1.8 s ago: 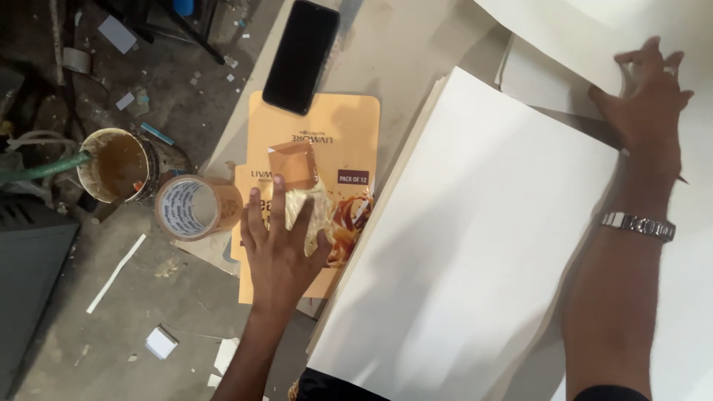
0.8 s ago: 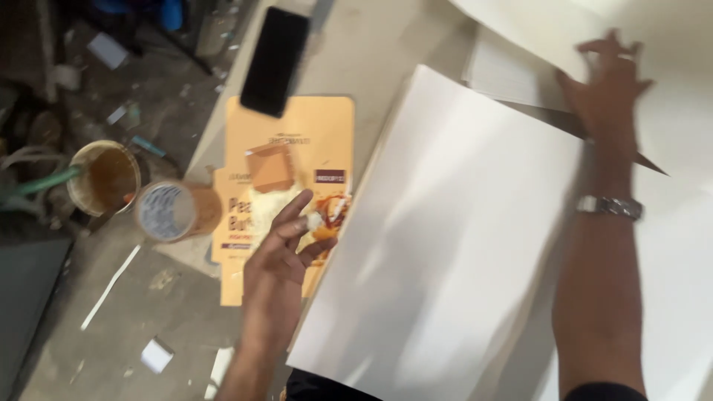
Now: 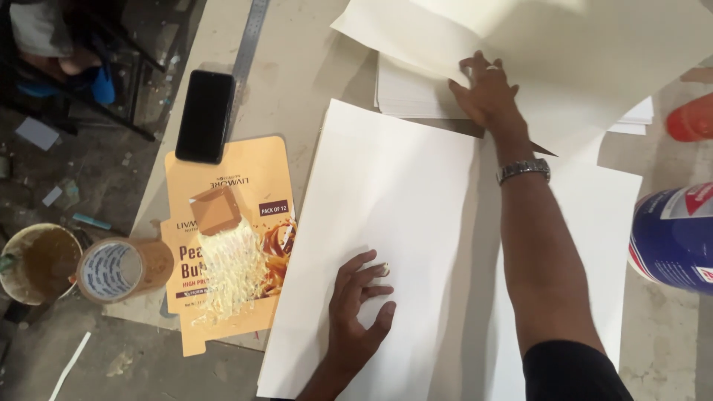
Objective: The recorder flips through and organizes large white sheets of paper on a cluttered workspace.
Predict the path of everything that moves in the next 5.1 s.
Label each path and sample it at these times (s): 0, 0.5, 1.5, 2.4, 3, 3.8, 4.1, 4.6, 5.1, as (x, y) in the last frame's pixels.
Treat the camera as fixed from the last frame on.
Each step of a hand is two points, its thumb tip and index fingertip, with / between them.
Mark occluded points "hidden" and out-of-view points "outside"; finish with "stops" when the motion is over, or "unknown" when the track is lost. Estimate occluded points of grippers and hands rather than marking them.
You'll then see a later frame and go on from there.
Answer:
large cream-backed sheet printed AMBER: (546, 39) (536, 74) hidden (533, 49) (551, 21) (532, 6) (543, 8) outside (546, 4)
left hand: (391, 302)/(382, 267) (272, 308)/(293, 272) (312, 336)/(289, 296) (380, 330)/(353, 279) (381, 325)/(357, 279) (380, 324)/(361, 280) stops

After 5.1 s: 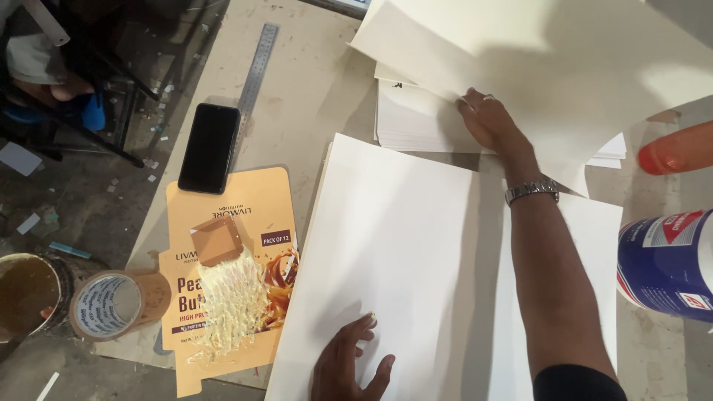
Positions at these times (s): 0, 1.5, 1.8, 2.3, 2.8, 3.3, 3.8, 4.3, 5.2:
large cream-backed sheet printed AMBER: (524, 67) (526, 58) (544, 51) (540, 53) (509, 33) (534, 109) stops
left hand: (388, 360)/(368, 318) (388, 356)/(370, 309) (389, 355)/(370, 309) (388, 354)/(370, 309) (387, 357)/(368, 311) (391, 363)/(375, 321) outside/(315, 367) outside/(297, 365) (301, 348)/(274, 290)
right hand: (457, 107)/(463, 100) (453, 128)/(460, 112) (453, 128)/(457, 115) (451, 128)/(457, 115) (456, 124)/(464, 113) (424, 183)/(446, 158) (427, 179)/(442, 169) (425, 181)/(438, 176) (373, 205)/(391, 179)

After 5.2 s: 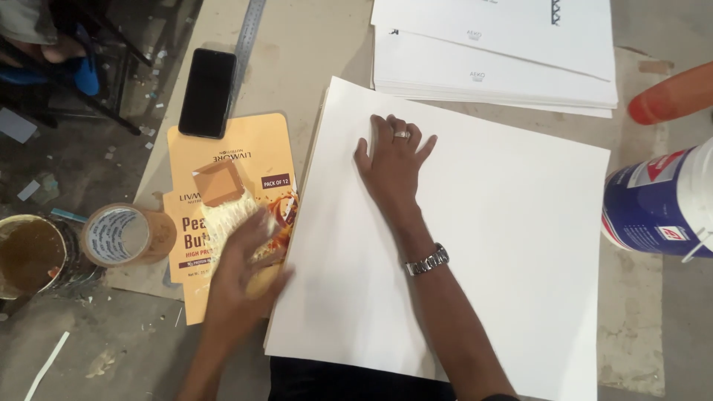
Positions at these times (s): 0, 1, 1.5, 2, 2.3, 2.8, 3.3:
left hand: (294, 267)/(266, 217) (331, 107)/(334, 87) (327, 108)/(332, 91) (321, 115)/(328, 107) (323, 101)/(332, 88) (313, 135)/(324, 128) (291, 230)/(302, 224)

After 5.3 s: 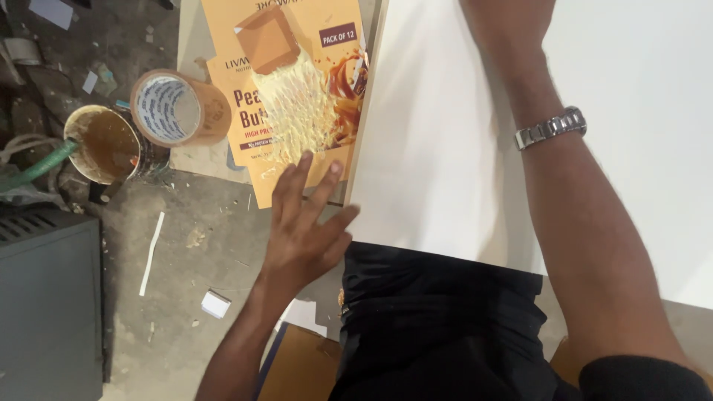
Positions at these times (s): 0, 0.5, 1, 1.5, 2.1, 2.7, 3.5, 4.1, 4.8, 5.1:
left hand: (343, 230)/(350, 213) (357, 218)/(354, 196) (369, 57)/outside outside outside (376, 127)/(384, 111) (343, 243)/(361, 238) outside (383, 26)/(403, 22) (368, 191)/(372, 162)

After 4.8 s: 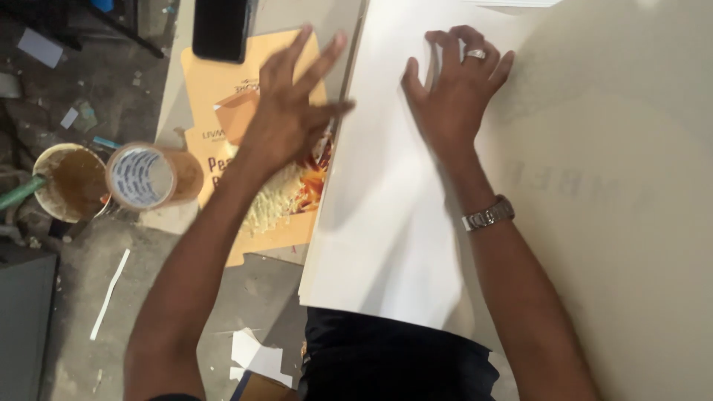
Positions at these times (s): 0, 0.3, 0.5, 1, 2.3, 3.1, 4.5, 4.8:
large cream-backed sheet printed AMBER: (613, 200) (613, 200) (613, 200) (631, 204) outside outside outside outside
left hand: (334, 113)/(352, 113) (312, 262)/(319, 232) (290, 318)/(299, 306) (397, 335)/(430, 287) (429, 277)/(429, 236) (434, 277)/(418, 230) (261, 192)/(236, 167) (266, 185)/(245, 160)
right hand: (410, 66)/(433, 39) (417, 64)/(435, 36) (424, 64)/(439, 37) (522, 43)/(529, 11) outside outside (430, 123)/(443, 95) (430, 122)/(445, 94)

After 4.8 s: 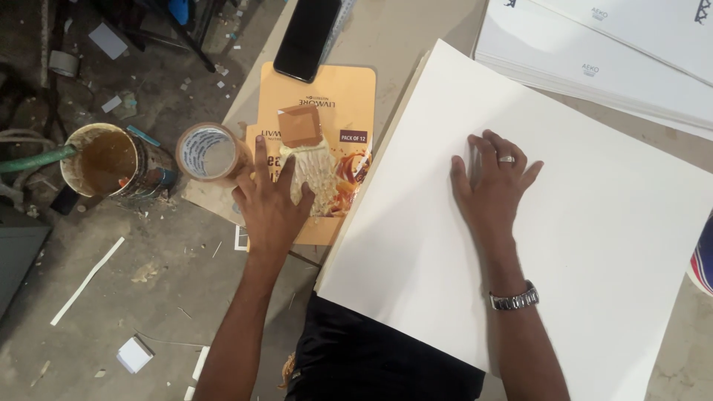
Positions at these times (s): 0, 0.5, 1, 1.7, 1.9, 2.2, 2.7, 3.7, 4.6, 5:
left hand: (303, 188)/(291, 162) (296, 205)/(289, 186) (296, 233)/(296, 214) (400, 110)/(410, 86) (420, 69)/(431, 51) (420, 64)/(431, 50) (409, 76)/(420, 67) (419, 57)/(428, 51) (367, 167)/(380, 163) (329, 261)/(339, 256)
right hand: (456, 163)/(472, 142) (457, 162)/(474, 141) (457, 162)/(473, 141) (447, 164)/(472, 133) (446, 168)/(470, 137) stops

